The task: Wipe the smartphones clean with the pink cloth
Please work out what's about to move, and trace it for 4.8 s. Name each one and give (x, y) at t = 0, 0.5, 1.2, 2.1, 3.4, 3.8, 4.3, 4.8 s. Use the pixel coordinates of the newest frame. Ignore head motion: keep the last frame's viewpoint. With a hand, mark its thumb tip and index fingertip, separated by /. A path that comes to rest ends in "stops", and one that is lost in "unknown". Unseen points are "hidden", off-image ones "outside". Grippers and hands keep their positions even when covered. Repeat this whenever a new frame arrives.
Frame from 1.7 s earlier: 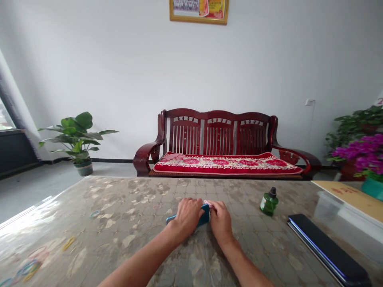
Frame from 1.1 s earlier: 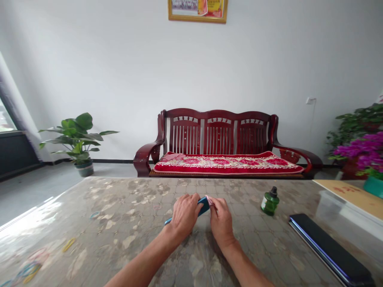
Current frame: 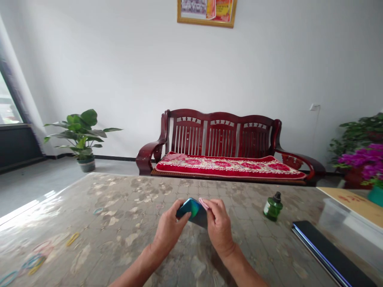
blue smartphone: (193, 212) (197, 222) (195, 220) (193, 222) (196, 220) (196, 220) (195, 220) (193, 221)
pink cloth: (203, 204) (186, 220) (189, 217) (197, 213) (216, 203) (217, 212) (207, 208) (195, 214)
left hand: (189, 212)/(187, 208) (184, 225)/(184, 231) (185, 227)/(186, 227) (184, 227)/(185, 226) (184, 223)/(186, 219) stops
right hand: (211, 208)/(202, 201) (190, 226)/(182, 220) (194, 225)/(186, 217) (200, 219)/(193, 214) (220, 207)/(214, 202) (218, 209)/(212, 211) (212, 209)/(205, 206) (197, 218)/(191, 213)

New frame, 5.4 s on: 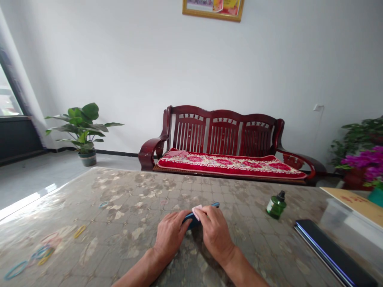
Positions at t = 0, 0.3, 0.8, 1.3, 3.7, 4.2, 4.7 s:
blue smartphone: (199, 215) (196, 212) (197, 215) (202, 216) (321, 244) (290, 247) (272, 244)
pink cloth: (197, 210) (210, 205) hidden hidden (214, 217) stops
stack of smartphones: (329, 253) (329, 253) (329, 253) (329, 253) (329, 253) (298, 258) (279, 252)
left hand: (190, 220)/(192, 215) (185, 214)/(186, 210) (189, 221)/(190, 218) (198, 229)/(200, 225) (330, 262)/(313, 244) unknown
right hand: (200, 217)/(194, 210) (214, 208)/(207, 204) (214, 217)/(213, 222) (201, 211)/(203, 226) (318, 230)/(325, 247) (283, 233)/(290, 246) (269, 233)/(267, 232)

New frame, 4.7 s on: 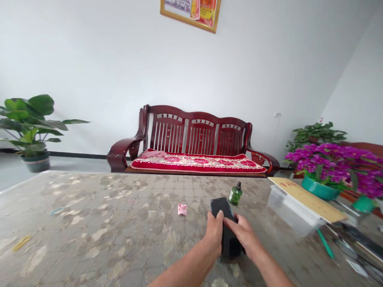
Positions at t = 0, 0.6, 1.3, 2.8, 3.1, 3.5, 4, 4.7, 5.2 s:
blue smartphone: (226, 225) (203, 216) (204, 230) hidden hidden hidden hidden hidden hidden
stack of smartphones: (226, 229) (203, 212) (202, 223) (107, 228) (102, 230) (98, 229) (100, 225) (103, 224) (105, 221)
black smartphone: hidden hidden hidden (107, 225) (103, 227) (99, 225) (101, 222) (103, 221) (105, 218)
left hand: (222, 208)/(219, 208) (199, 216)/(193, 198) (201, 231)/(198, 207) (120, 209)/(120, 209) (115, 210)/(117, 208) (108, 214)/(113, 201) (109, 212)/(111, 198) (88, 260)/(106, 211) (92, 252)/(109, 206)
right hand: (223, 216)/(224, 216) (200, 220)/(204, 205) (195, 227)/(202, 207) (118, 214)/(134, 200) (114, 213)/(132, 200) (111, 209)/(129, 199) (115, 205)/(129, 197) (126, 196)/(126, 193) (127, 197)/(130, 192)

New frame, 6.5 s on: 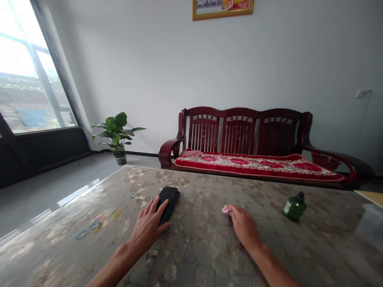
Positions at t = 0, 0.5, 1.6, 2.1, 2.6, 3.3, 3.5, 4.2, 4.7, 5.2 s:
pink cloth: (227, 210) (226, 215) (215, 202) (215, 200) (217, 200) (222, 202) (228, 207) (225, 204) (221, 211) (218, 211)
green spray bottle: (294, 207) (294, 207) (294, 207) (263, 207) (241, 212) (243, 208) stops
left hand: (167, 221)/(167, 200) (233, 214)/(233, 219) (218, 199)/(218, 201) (218, 195)/(219, 200) (218, 194)/(218, 199) (222, 207)/(221, 202) (223, 210)/(225, 208) (214, 198)/(228, 208) (219, 201)/(219, 205) (217, 195)/(220, 192)
right hand: (232, 211)/(225, 209) (231, 212)/(228, 201) (289, 203)/(314, 196) (259, 207)/(266, 198) (244, 207)/(244, 197) (233, 207)/(230, 201) (232, 202)/(229, 203) (230, 211)/(227, 203) (225, 219)/(220, 209) (234, 211)/(228, 208)

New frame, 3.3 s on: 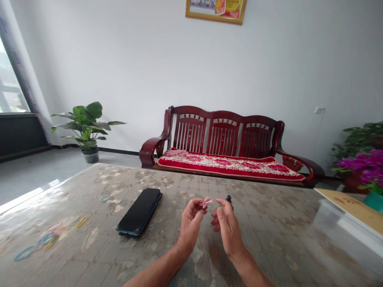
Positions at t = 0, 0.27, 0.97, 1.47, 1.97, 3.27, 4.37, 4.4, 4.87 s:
pink cloth: (207, 203) (213, 208) (210, 204) (205, 212) (202, 212) (214, 200) (208, 198) stops
green spray bottle: (227, 209) (227, 209) (227, 209) (227, 209) (227, 209) (223, 210) (218, 212) stops
left hand: (207, 208)/(206, 203) (208, 211)/(209, 209) (199, 198)/(212, 208) (204, 202)/(204, 206) (202, 195)/(205, 192) (213, 186)/(217, 183) (207, 186)/(210, 181) stops
right hand: (218, 207)/(215, 201) (217, 203)/(213, 204) (215, 211)/(211, 204) (209, 220)/(205, 210) (219, 212)/(212, 209) (227, 198)/(225, 195) (223, 192)/(217, 196) stops

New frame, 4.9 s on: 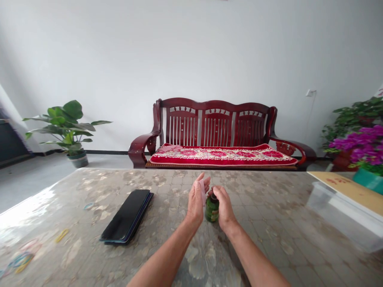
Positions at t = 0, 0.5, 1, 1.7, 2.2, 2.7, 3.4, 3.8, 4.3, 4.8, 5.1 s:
pink cloth: (200, 193) (201, 192) (200, 193) (193, 191) (196, 200) (196, 207) (205, 204) (205, 204) (204, 204) (210, 201) (216, 199)
green spray bottle: (212, 207) (212, 208) (212, 207) (221, 204) (279, 205) stops
black smartphone: (126, 214) (126, 214) (126, 214) (126, 214) (126, 214) (126, 214) (126, 214) (134, 212) (132, 211) (175, 219) (192, 222)
left hand: (198, 181)/(204, 174) (199, 181)/(204, 175) (198, 181)/(203, 175) (184, 180)/(191, 176) (189, 187)/(197, 182) (188, 193)/(196, 187) (150, 200)/(146, 186) (144, 206)/(139, 191) (142, 203)/(135, 191) (182, 215)/(179, 195) (197, 218)/(194, 202)
right hand: (214, 187)/(213, 192) (214, 188)/(213, 191) (213, 188)/(212, 192) (216, 202)/(217, 192) (277, 195)/(288, 189) (196, 213)/(195, 208) (206, 202)/(207, 200) (206, 203)/(206, 202) (206, 203)/(205, 202) (211, 201)/(210, 198) (216, 199)/(215, 195)

